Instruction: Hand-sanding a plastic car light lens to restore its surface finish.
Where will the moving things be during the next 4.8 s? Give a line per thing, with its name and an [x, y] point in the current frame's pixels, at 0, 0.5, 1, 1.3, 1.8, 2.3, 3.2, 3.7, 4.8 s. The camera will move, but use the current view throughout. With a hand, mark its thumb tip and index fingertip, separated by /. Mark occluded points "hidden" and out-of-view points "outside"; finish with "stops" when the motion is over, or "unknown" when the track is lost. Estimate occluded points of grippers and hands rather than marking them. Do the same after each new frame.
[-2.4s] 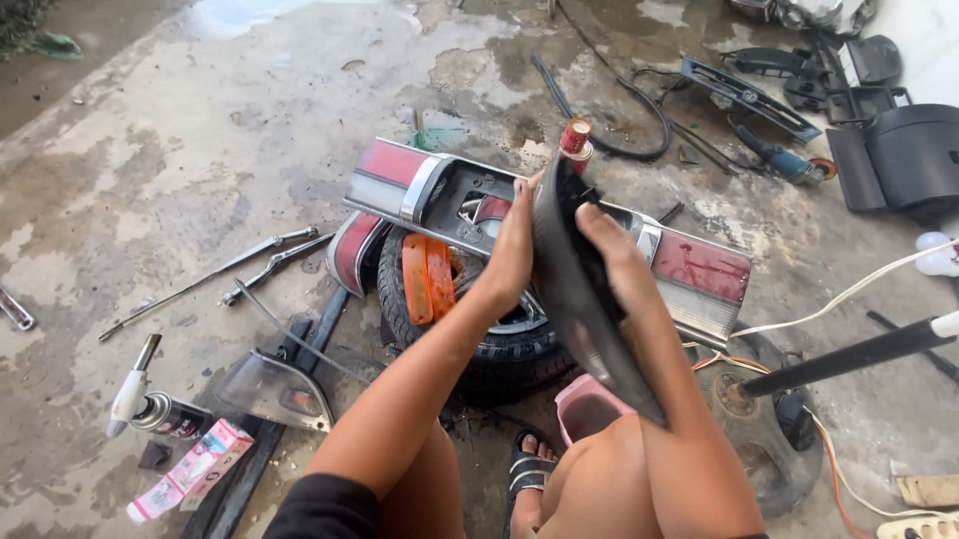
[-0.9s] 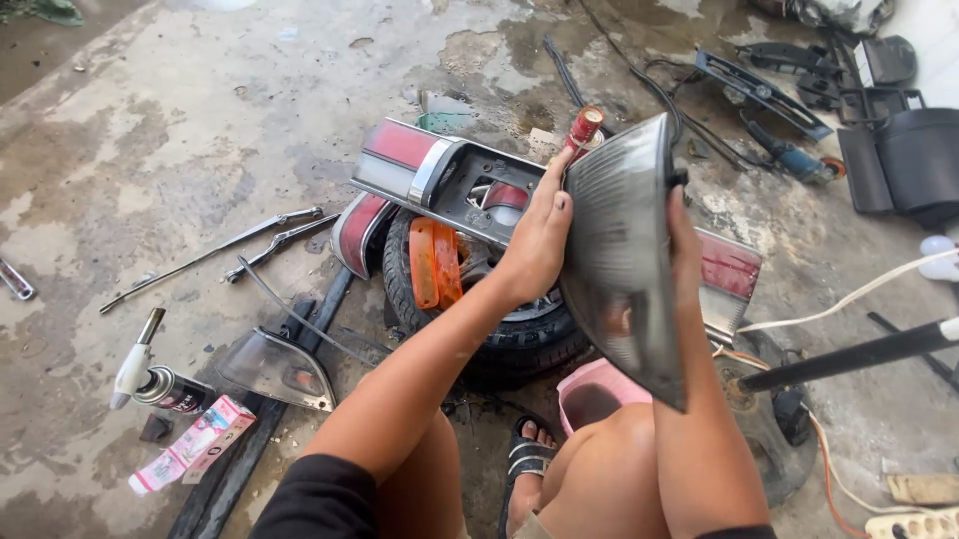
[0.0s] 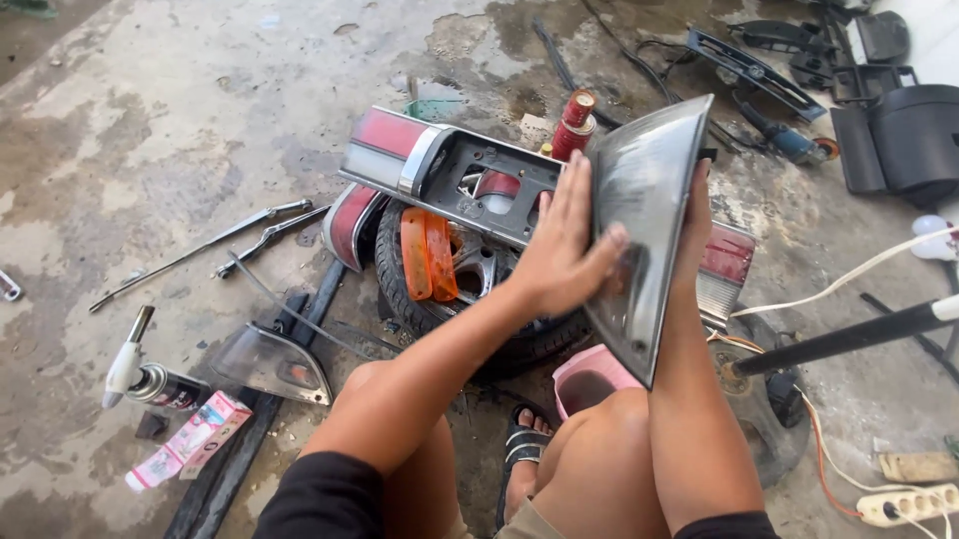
clear triangular car light lens: [647, 228] [679, 223] [675, 232] [669, 226] [628, 233] [629, 243] [627, 255] [633, 241] [618, 244]
dark sandpaper sheet: [599, 247] [623, 271] [619, 241] [615, 257] hidden hidden hidden hidden hidden
left hand: [624, 240]/[589, 159] [661, 318]/[620, 210] [662, 278]/[617, 169] [654, 300]/[616, 190] [617, 258]/[577, 155] [623, 219]/[590, 137] [625, 216]/[598, 133] [642, 264]/[611, 165] [636, 238]/[606, 165]
right hand: [686, 147]/[655, 132] [682, 160]/[671, 151] [662, 221]/[658, 208] [663, 196]/[660, 180] [652, 176]/[652, 160] [666, 161]/[654, 157] [661, 170]/[640, 161] [665, 166]/[625, 171] [629, 152]/[625, 168]

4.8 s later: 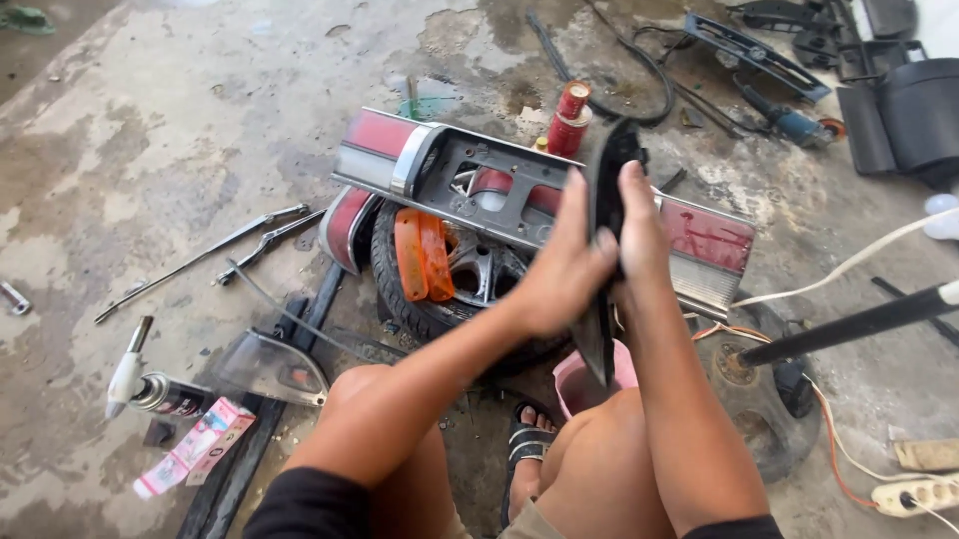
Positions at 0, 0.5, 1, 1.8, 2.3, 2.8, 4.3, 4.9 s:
clear triangular car light lens: [605, 240] [607, 241] [602, 249] [607, 294] [612, 295] [610, 298] [598, 243] [606, 217]
dark sandpaper sheet: hidden hidden hidden [572, 225] [581, 221] [579, 222] [587, 216] [594, 259]
left hand: [619, 233]/[589, 158] [618, 264]/[583, 188] [601, 246]/[567, 172] [589, 270]/[584, 183] [595, 265]/[590, 182] [596, 261]/[589, 179] [591, 240]/[573, 180] [601, 275]/[579, 218]
right hand: [611, 144]/[612, 160] [601, 149]/[598, 151] [591, 154]/[568, 172] [638, 178]/[564, 163] [643, 177]/[584, 165] [643, 177]/[586, 163] [597, 163]/[596, 178] [626, 158]/[623, 168]

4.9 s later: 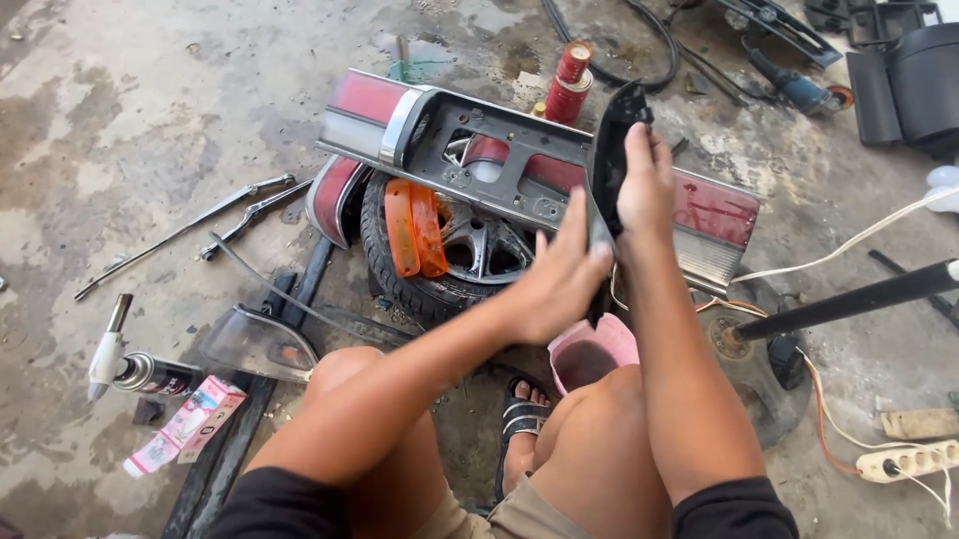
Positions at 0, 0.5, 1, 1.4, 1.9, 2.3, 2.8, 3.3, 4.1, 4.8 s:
clear triangular car light lens: [608, 187] [569, 237] [581, 252] [570, 242] [576, 255] [564, 230] [576, 235] [565, 245] [569, 230] [568, 249]
dark sandpaper sheet: [598, 232] [556, 205] [508, 173] hidden hidden hidden hidden [542, 149] hidden hidden
left hand: [605, 250]/[582, 188] [553, 174]/[563, 121] [503, 139]/[543, 119] [520, 145]/[541, 92] [538, 143]/[519, 82] [540, 152]/[515, 95] [560, 170]/[544, 98] [532, 144]/[556, 120] [549, 169]/[545, 120] [538, 153]/[560, 106]
right hand: [633, 123]/[628, 134] [581, 156]/[594, 154] [600, 179]/[588, 165] [578, 161]/[569, 158] [586, 170]/[592, 159] [579, 153]/[571, 136] [605, 156]/[595, 147] [568, 165]/[559, 157] [583, 150]/[578, 142] [579, 167]/[594, 161]

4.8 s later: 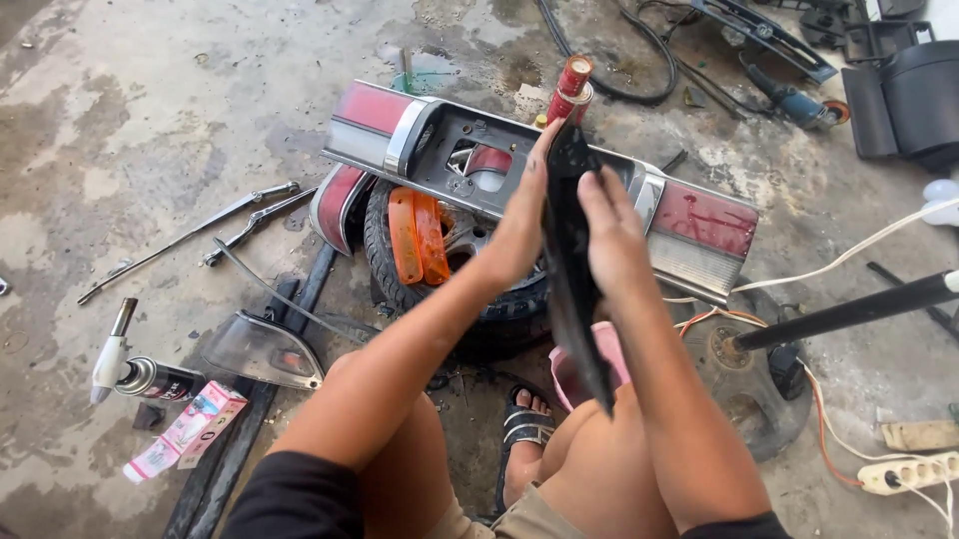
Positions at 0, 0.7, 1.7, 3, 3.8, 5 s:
clear triangular car light lens: [571, 258] [589, 275] [552, 282] [589, 281] [583, 276] [617, 232]
dark sandpaper sheet: hidden hidden [551, 152] [549, 143] [539, 139] [599, 224]
left hand: [542, 164]/[564, 119] [585, 231]/[566, 177] [516, 166]/[559, 131] [512, 161]/[539, 110] [511, 151]/[540, 106] [638, 269]/[611, 158]
right hand: [582, 177]/[596, 172] [577, 169]/[586, 168] [539, 197]/[549, 190] [557, 188]/[557, 180] [561, 195]/[552, 182] [652, 141]/[625, 139]

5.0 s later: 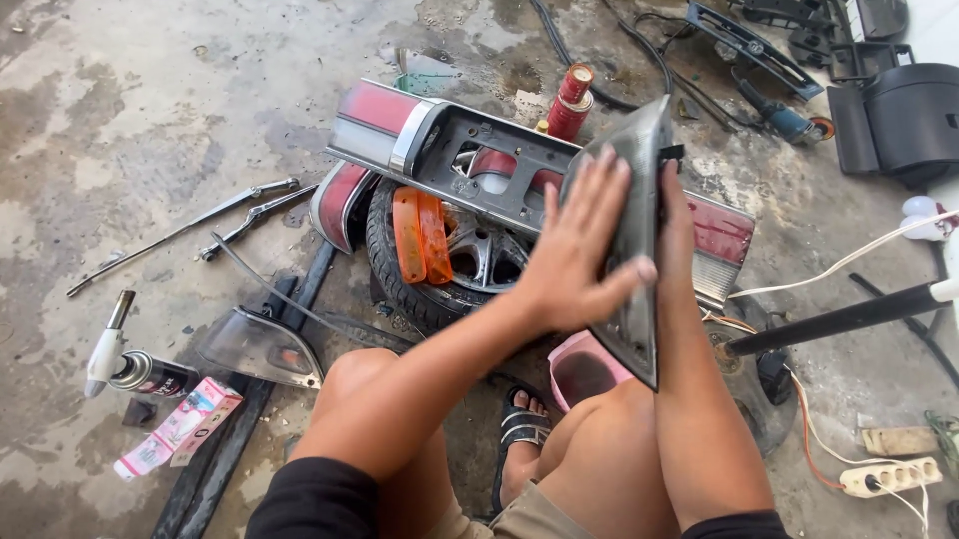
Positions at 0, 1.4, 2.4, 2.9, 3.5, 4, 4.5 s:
clear triangular car light lens: [629, 237] [660, 233] [647, 270] [649, 275] [606, 272] [595, 262] [583, 261]
dark sandpaper sheet: [617, 228] [620, 248] hidden hidden hidden hidden hidden
left hand: [654, 271]/[631, 165] [655, 305]/[624, 187] [636, 314]/[674, 221] [620, 261]/[633, 162] [601, 248]/[599, 154] [602, 224]/[572, 150] [572, 194]/[581, 137]
right hand: [668, 149]/[639, 147] [669, 174]/[662, 156] [641, 184]/[630, 183] [652, 194]/[629, 193] [608, 151]/[602, 162] [606, 170]/[594, 165] [597, 164]/[602, 171]

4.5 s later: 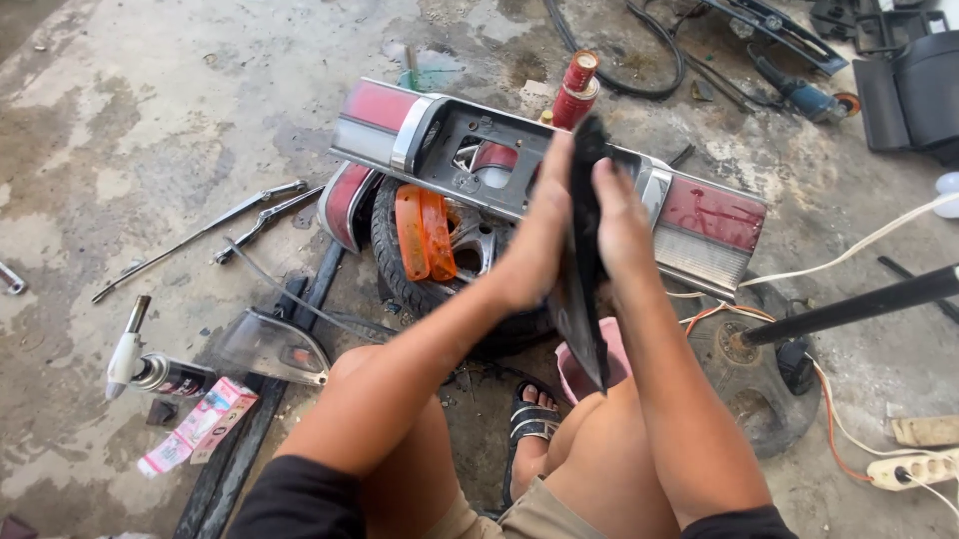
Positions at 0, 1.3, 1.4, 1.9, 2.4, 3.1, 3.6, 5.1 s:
clear triangular car light lens: [583, 252] [585, 273] [586, 260] [575, 275] [580, 297] [594, 275] [595, 248] [596, 269]
dark sandpaper sheet: hidden hidden hidden hidden [536, 139] hidden hidden [555, 134]
left hand: [561, 182]/[572, 123] [540, 169]/[559, 118] [560, 178]/[576, 124] [521, 157]/[538, 126] [535, 157]/[528, 107] [581, 180]/[573, 116] [586, 182]/[585, 116] [527, 153]/[546, 105]
right hand: [591, 150]/[600, 157] [584, 173]/[587, 170] [597, 162]/[598, 161] [541, 186]/[551, 177] [571, 203]/[554, 197] [603, 174]/[589, 165] [615, 154]/[627, 158] [600, 190]/[567, 205]

